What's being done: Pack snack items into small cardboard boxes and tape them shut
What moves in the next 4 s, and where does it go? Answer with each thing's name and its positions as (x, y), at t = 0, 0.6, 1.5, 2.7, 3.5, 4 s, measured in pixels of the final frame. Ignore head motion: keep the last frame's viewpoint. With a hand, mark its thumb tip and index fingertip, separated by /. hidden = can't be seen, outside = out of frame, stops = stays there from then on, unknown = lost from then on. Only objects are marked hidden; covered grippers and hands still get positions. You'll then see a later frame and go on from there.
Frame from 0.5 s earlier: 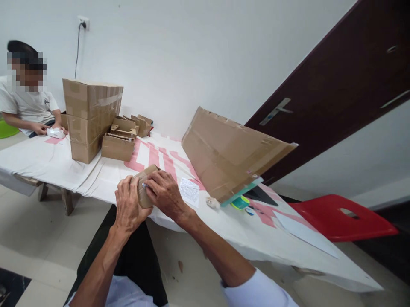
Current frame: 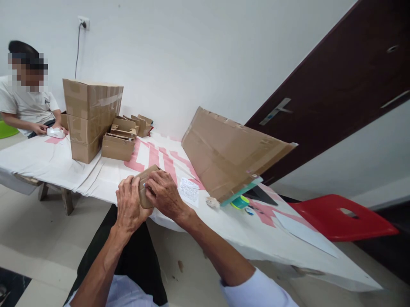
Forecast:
piece of clear packing tape: (146, 186) (146, 187) (147, 188) (148, 187) (152, 191) (208, 181)
left hand: (147, 199)/(140, 178) (146, 200)/(140, 178) (147, 202)/(141, 179) (147, 201)/(141, 179) (147, 203)/(142, 179) (137, 197)/(129, 173)
right hand: (147, 186)/(145, 189) (149, 186)/(145, 188) (148, 184)/(148, 189) (149, 183)/(149, 188) (156, 187)/(154, 192) (209, 181)/(208, 185)

